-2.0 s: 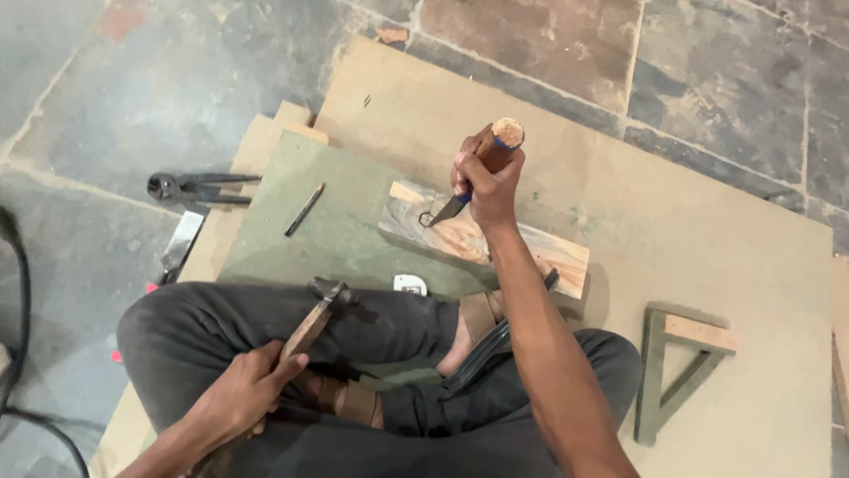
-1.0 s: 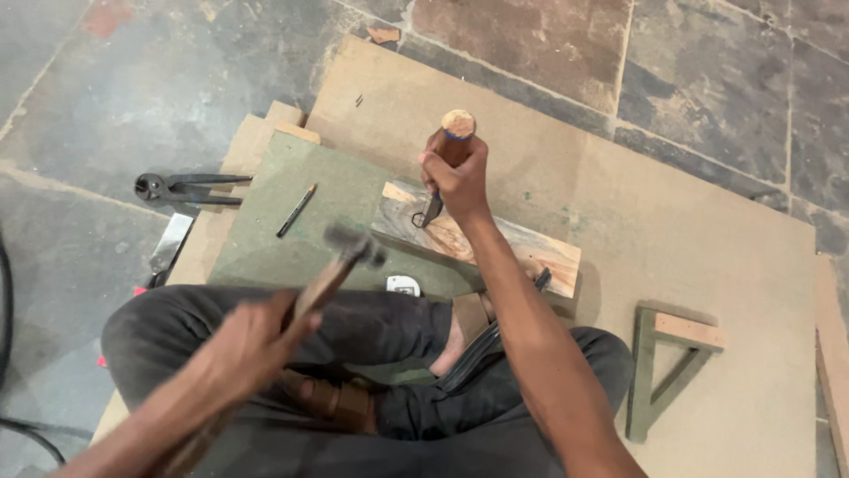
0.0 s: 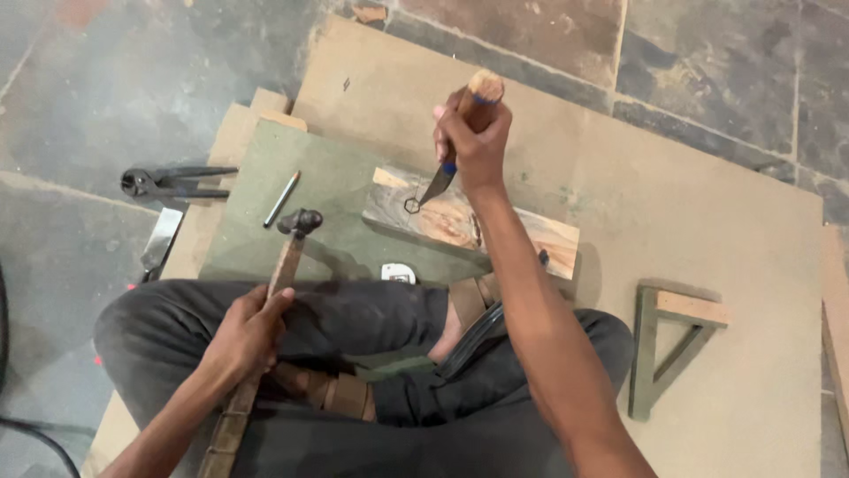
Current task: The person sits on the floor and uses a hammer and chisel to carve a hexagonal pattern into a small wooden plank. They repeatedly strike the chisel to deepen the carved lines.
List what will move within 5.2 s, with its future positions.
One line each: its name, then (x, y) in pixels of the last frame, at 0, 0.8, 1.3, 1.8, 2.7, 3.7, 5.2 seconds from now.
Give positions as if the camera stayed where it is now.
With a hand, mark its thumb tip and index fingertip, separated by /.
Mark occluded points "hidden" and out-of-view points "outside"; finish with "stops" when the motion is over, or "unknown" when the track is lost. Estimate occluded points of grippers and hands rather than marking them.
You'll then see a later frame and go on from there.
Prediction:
ball-peen hammer with wooden handle: (272, 308) (278, 311) (279, 274) (343, 171) (299, 208) (256, 218) (293, 324)
wood-handled chisel with blue bands: (459, 142) (453, 151) (449, 152) (460, 165) (483, 157) (448, 146) (486, 150)
left hand: (287, 291)/(284, 316) (298, 289)/(288, 319) (312, 251)/(294, 262) (377, 182)/(338, 194) (329, 220)/(295, 222) (429, 94)/(395, 73) (318, 327)/(315, 313)
right hand: (437, 109)/(448, 116) (430, 119)/(442, 126) (433, 118)/(443, 127) (442, 125)/(448, 132) (474, 122)/(484, 125) (434, 115)/(444, 125) (481, 116)/(491, 118)

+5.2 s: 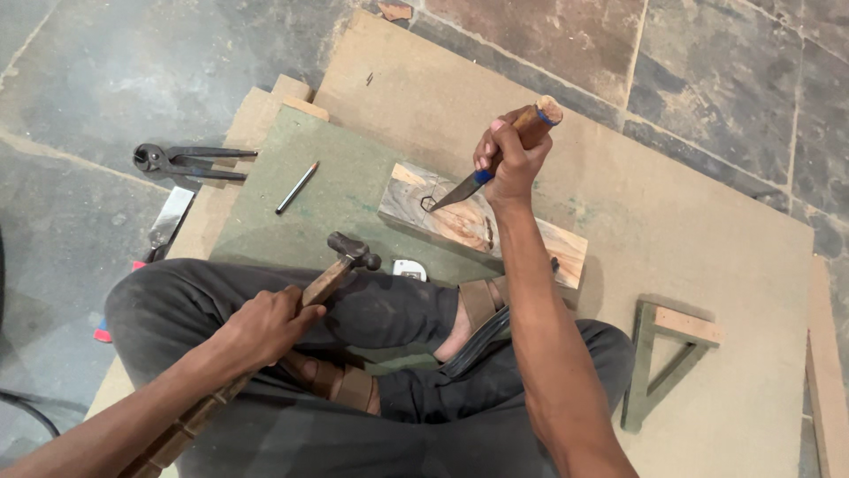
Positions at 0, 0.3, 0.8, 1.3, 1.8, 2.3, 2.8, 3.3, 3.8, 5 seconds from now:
ball-peen hammer with wooden handle: (292, 316) (291, 315) (275, 218) (302, 294) (346, 280) (346, 280) (346, 280) (346, 280) (316, 298) (267, 243)
wood-handled chisel with blue bands: (499, 157) (496, 156) (455, 158) (500, 155) (454, 137) (459, 147) (460, 148) (459, 146) (463, 152) (445, 153)
left hand: (317, 320)/(313, 306) (319, 320)/(317, 304) (408, 51)/(367, 54) (329, 292)/(297, 280) (409, 209)/(409, 185) (421, 208)/(417, 203) (422, 208)/(415, 204) (422, 210)/(416, 205) (334, 309)/(316, 285) (424, 109)/(382, 87)
right hand: (497, 123)/(506, 125) (493, 124)/(502, 126) (437, 125)/(449, 137) (489, 119)/(497, 122) (442, 108)/(461, 83) (445, 116)/(458, 108) (447, 118)/(458, 110) (446, 116)/(457, 109) (455, 119)/(462, 124) (432, 124)/(445, 133)

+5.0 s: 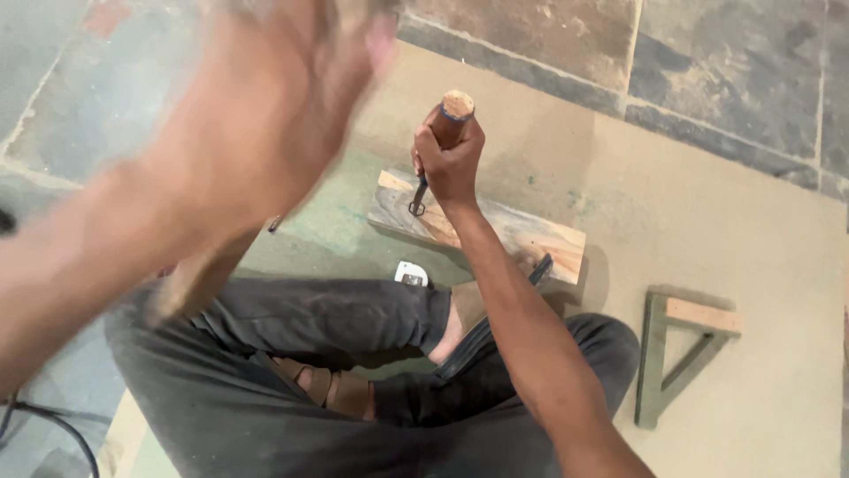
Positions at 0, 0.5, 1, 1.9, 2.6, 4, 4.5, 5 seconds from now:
ball-peen hammer with wooden handle: (239, 239) (263, 256) (267, 255) (271, 250) (295, 200) (321, 335) stops
wood-handled chisel with blue bands: (436, 154) (433, 161) (466, 148) (457, 161) (454, 158) (458, 153) (448, 154) (453, 158)
left hand: (387, 108)/(350, 91) (302, 246)/(258, 269) (309, 243)/(268, 272) (316, 241)/(279, 270) (342, 194)/(307, 221) (350, 324)/(323, 328) stops
right hand: (421, 127)/(435, 134) (431, 126)/(437, 126) (458, 103)/(468, 107) (435, 134)/(445, 142) (437, 128)/(447, 139) (438, 119)/(458, 115) (444, 129)/(454, 119) (445, 124)/(460, 125)

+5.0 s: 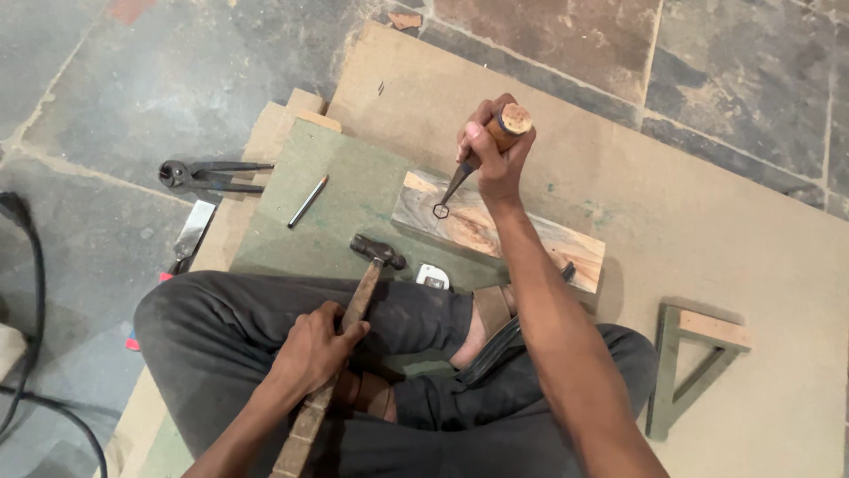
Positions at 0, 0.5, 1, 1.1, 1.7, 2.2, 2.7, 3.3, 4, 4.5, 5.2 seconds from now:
ball-peen hammer with wooden handle: (341, 339) (330, 318) (361, 144) (293, 241) (302, 313) (334, 349) (323, 335) (325, 336) (328, 332) (334, 200) (292, 308)
wood-handled chisel with blue bands: (478, 159) (473, 157) (486, 160) (483, 156) (490, 146) (480, 162) (482, 157) (477, 163) (473, 164) (468, 150) (489, 163)
left hand: (364, 325)/(339, 330) (357, 306)/(349, 306) (398, 142)/(352, 147) (400, 75)/(365, 92) (336, 319)/(300, 347) (356, 359)/(342, 371) (346, 346)/(331, 360) (345, 345)/(330, 362) (353, 334)/(334, 355) (394, 249)/(356, 223) (313, 311)/(287, 338)
right hand: (472, 124)/(486, 126) (460, 126)/(475, 124) (477, 123)/(487, 128) (476, 124)/(486, 127) (472, 118)/(478, 121) (477, 139)/(498, 129) (471, 138)/(491, 137) (463, 144)/(484, 144) (457, 139)/(477, 140) (448, 136)/(465, 138) (479, 133)/(499, 133)

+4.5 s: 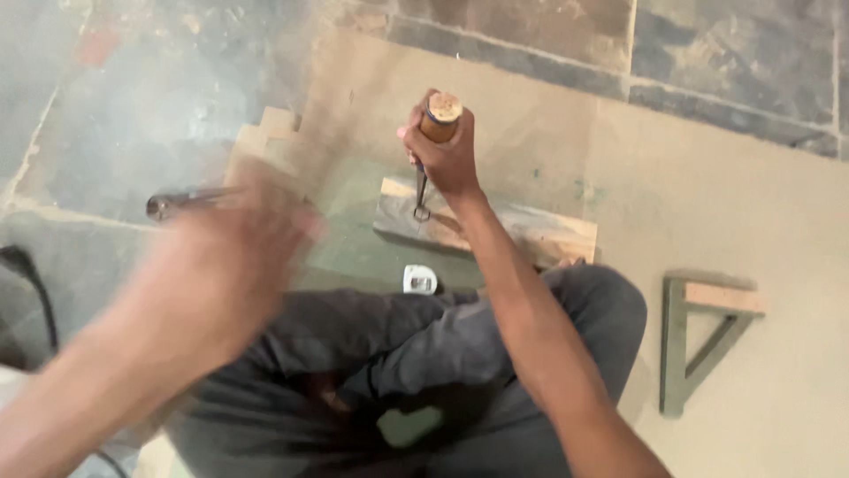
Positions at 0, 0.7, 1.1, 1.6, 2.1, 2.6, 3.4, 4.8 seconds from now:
ball-peen hammer with wooden handle: (272, 206) (274, 315) (272, 313) (265, 251) (273, 258) (284, 292) (286, 292) (227, 198)
wood-handled chisel with blue bands: (431, 151) (451, 161) (439, 161) (436, 161) (433, 152) (509, 141) (432, 158) (437, 165)
left hand: (332, 246)/(299, 226) (294, 316)/(272, 343) (294, 315)/(270, 345) (280, 266)/(252, 289) (303, 261)/(275, 280) (302, 294)/(283, 321) (304, 292)/(285, 319) (278, 254)/(258, 282)
right hand: (411, 140)/(426, 140) (438, 135)/(456, 132) (420, 138)/(439, 138) (413, 140)/(431, 137) (415, 129)/(432, 129) (503, 104)/(511, 110) (411, 143)/(426, 136) (419, 151)/(426, 145)

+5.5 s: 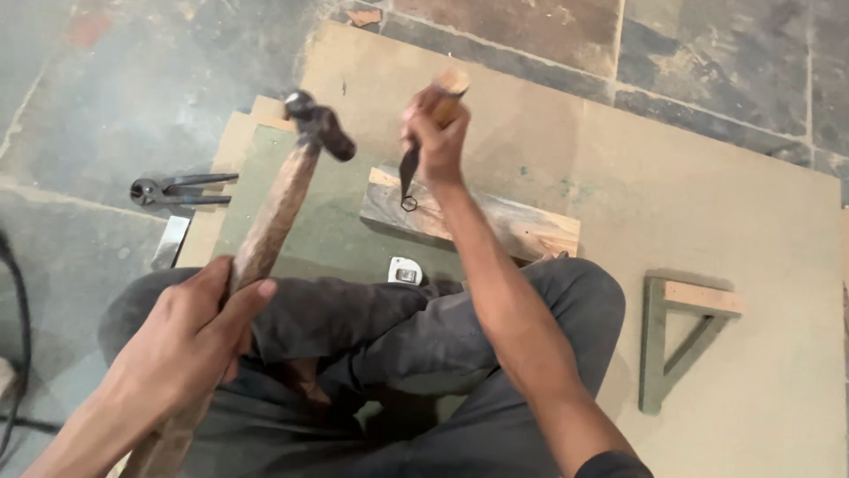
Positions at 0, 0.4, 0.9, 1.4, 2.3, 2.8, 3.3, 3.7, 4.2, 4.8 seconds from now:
ball-peen hammer with wooden handle: (247, 272) (230, 271) (233, 263) (238, 244) (301, 223) (247, 235) (264, 250) (266, 243) (237, 200) (279, 238)
wood-handled chisel with blue bands: (424, 134) (407, 144) (410, 147) (410, 148) (413, 142) (434, 118) (423, 141) (422, 141) (421, 143) (423, 157)
left hand: (266, 281)/(234, 313) (251, 282)/(223, 312) (254, 275)/(223, 305) (257, 265)/(219, 290) (316, 252)/(274, 266) (271, 261)/(220, 290) (287, 268)/(229, 295) (288, 262)/(233, 293) (250, 236)/(202, 264) (300, 252)/(245, 262)
right hand: (402, 114)/(406, 112) (389, 125)/(400, 126) (391, 128)/(397, 127) (392, 132)/(398, 131) (396, 133)/(406, 122) (423, 93)/(429, 94) (408, 120)/(414, 119) (404, 120)/(412, 117) (402, 124)/(414, 129) (398, 120)/(409, 123)

